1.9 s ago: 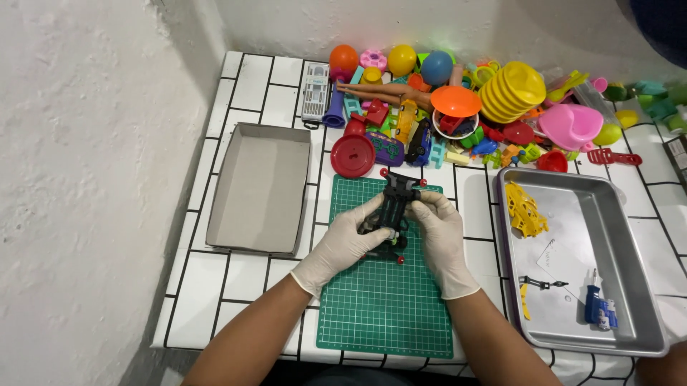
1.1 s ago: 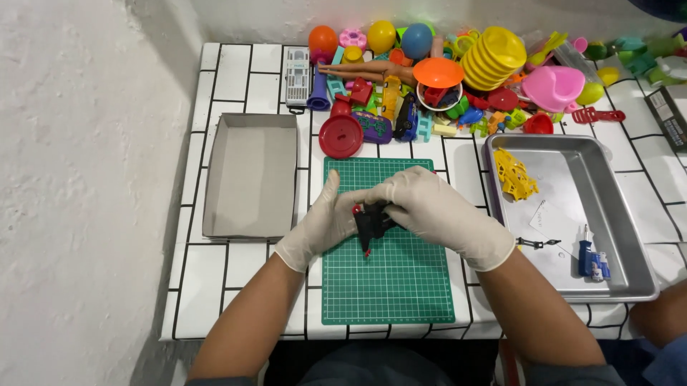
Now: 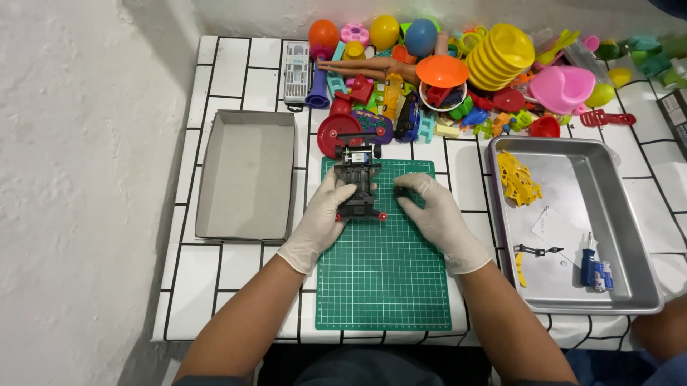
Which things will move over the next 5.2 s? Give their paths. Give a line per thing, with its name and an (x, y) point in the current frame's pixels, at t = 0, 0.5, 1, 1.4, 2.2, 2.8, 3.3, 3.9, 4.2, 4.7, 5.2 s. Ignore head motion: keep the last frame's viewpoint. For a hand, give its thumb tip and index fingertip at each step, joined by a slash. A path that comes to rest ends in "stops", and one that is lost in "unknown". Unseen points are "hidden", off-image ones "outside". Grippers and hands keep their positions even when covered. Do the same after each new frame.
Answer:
small black toy wheel: (400, 192) (388, 199) (387, 200) (387, 201) (387, 203) (385, 203) (384, 205) (383, 205) (383, 205) (382, 202) (387, 197)
right hand: (400, 200)/(393, 182) (390, 207)/(389, 187) (388, 205)/(384, 190) (391, 203)/(387, 189) (388, 205)/(386, 193) (386, 207)/(384, 196) (385, 208)/(384, 196) (384, 209)/(384, 197) (382, 210)/(382, 197) (378, 206)/(378, 192) (389, 203)/(388, 187)

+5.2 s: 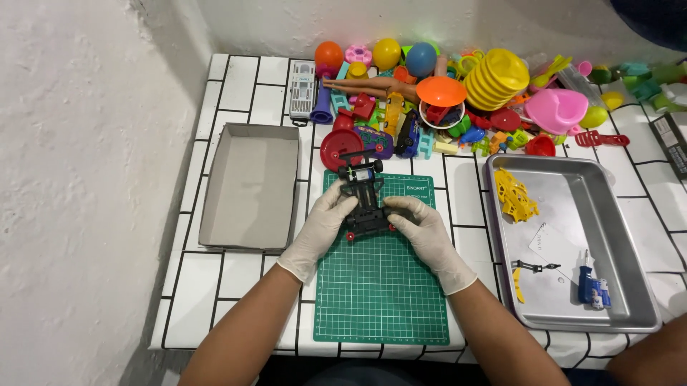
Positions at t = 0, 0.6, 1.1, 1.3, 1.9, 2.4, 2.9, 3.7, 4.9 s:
black toy car chassis with red rollers: (365, 195) (364, 195) (365, 195) (367, 198) (370, 199) (370, 199) (372, 206) (387, 246) (410, 237)
small black toy wheel: (386, 212) (386, 213) (385, 214) hidden hidden hidden (389, 231) (383, 283) (384, 219)
left hand: (362, 198)/(361, 171) (360, 198)/(358, 170) (359, 199)/(356, 169) (367, 202)/(363, 169) (369, 205)/(364, 171) (367, 204)/(364, 171) (368, 209)/(366, 176) (380, 249)/(399, 223) (312, 183)/(359, 182)
right hand: (388, 218)/(387, 202) (404, 205)/(390, 199) (401, 220)/(393, 210) (375, 228)/(372, 204) (369, 235)/(365, 213) (382, 226)/(380, 207) (405, 207)/(416, 177) (430, 195)/(412, 196) (430, 272)/(440, 275)

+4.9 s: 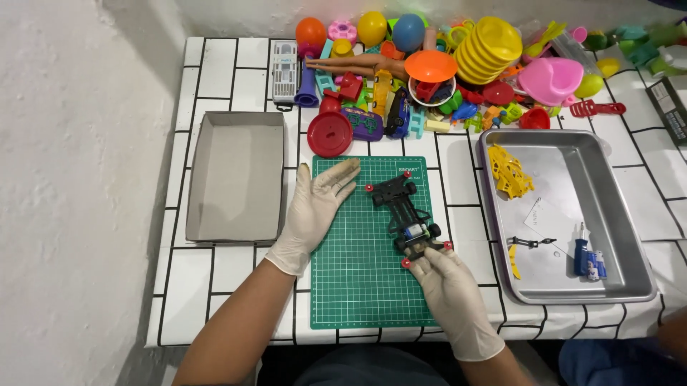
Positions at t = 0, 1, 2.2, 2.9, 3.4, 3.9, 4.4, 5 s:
black toy car chassis with red rollers: (406, 217) (398, 226) (384, 270) (378, 187) (379, 255) (378, 218) stops
small black toy wheel: (378, 199) (381, 201) (365, 245) (362, 165) (361, 230) (360, 194) stops
left hand: (301, 166)/(351, 163) (329, 180)/(362, 177) (327, 176)/(354, 173) (322, 172)/(343, 162) (320, 173)/(341, 163) (322, 175)/(341, 164) (366, 297)/(419, 199) (430, 340)/(458, 220)
right hand: (428, 251)/(438, 253) (429, 292)/(396, 277) (386, 318)/(378, 279) (379, 234)/(376, 195) (385, 305)/(380, 273) (376, 263)/(371, 229) (407, 285)/(416, 266) (421, 307)/(418, 302)

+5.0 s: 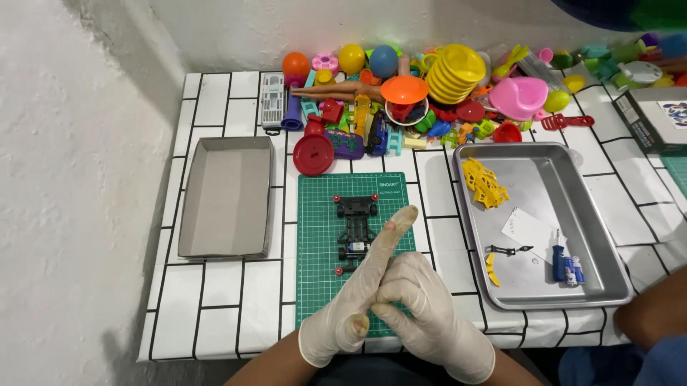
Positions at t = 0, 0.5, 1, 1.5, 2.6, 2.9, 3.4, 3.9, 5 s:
black plastic retaining clip: (500, 250) (500, 250) (505, 249) (509, 249) (371, 227) (360, 214) (353, 221) (356, 223) (363, 223)
left hand: (364, 326)/(398, 223) (377, 297)/(420, 229) (295, 276)/(281, 315) (317, 236)/(329, 223) (359, 229)/(358, 221) (354, 221)/(354, 213) (337, 220)/(346, 203) (350, 229)/(357, 217) (352, 228)/(360, 218)
right hand: (376, 306)/(376, 302) (372, 306)/(376, 294) (504, 267)/(506, 240) (520, 257)/(518, 251) (390, 223)/(378, 212) (367, 223)/(365, 206) (365, 227)/(359, 219) (365, 228)/(362, 220) (380, 224)/(375, 217)

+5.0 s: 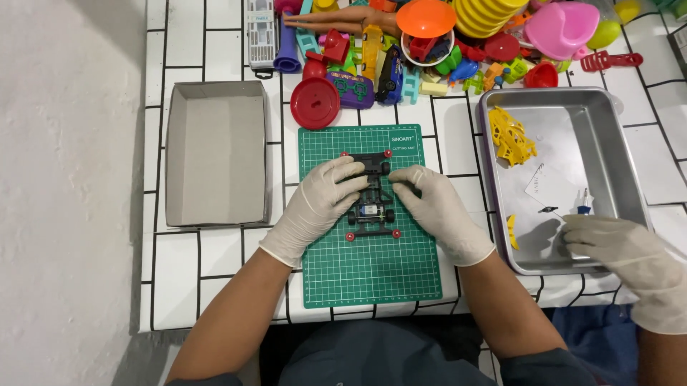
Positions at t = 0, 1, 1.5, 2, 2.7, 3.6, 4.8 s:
left hand: (362, 192)/(371, 181) (362, 192)/(371, 176) (342, 182)/(318, 129) (343, 190)/(316, 126) (304, 159)/(302, 193) (342, 187)/(330, 141) (351, 175)/(345, 134)
right hand: (395, 188)/(388, 179) (387, 190)/(379, 179) (420, 165)/(427, 136) (403, 168)/(442, 128) (425, 162)/(427, 183) (422, 158)/(422, 152) (504, 168)/(525, 145)

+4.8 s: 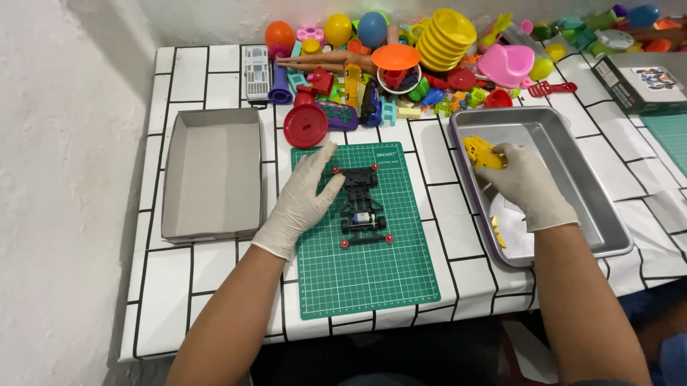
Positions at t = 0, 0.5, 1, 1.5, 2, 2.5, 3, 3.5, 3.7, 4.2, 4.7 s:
yellow toy car body shell: (484, 154) (508, 175) (436, 192) (373, 168) (372, 173) (366, 169) (355, 164) (366, 165) (371, 169) (377, 176) (381, 186)
small yellow spoiler piece: (497, 232) (497, 232) (497, 232) (497, 232) (503, 216) (397, 217) (390, 203) (405, 205) stops
left hand: (340, 177)/(333, 142) (327, 167)/(315, 124) (390, 209)/(391, 176) (370, 179)/(380, 168) (376, 194)/(380, 176) (386, 195)/(373, 170) (383, 194)/(363, 165) (386, 202)/(378, 167) (392, 206)/(385, 171) (397, 207)/(393, 180) (394, 214)/(394, 193)
right hand: (478, 168)/(493, 150) (495, 192)/(519, 173) (418, 226)/(461, 198) (510, 233)/(505, 220) (509, 219)/(506, 217) (407, 213)/(398, 212) (389, 211)/(394, 198) (405, 206)/(412, 193) (405, 205)/(415, 189) (407, 203)/(416, 191) (404, 206)/(414, 195)

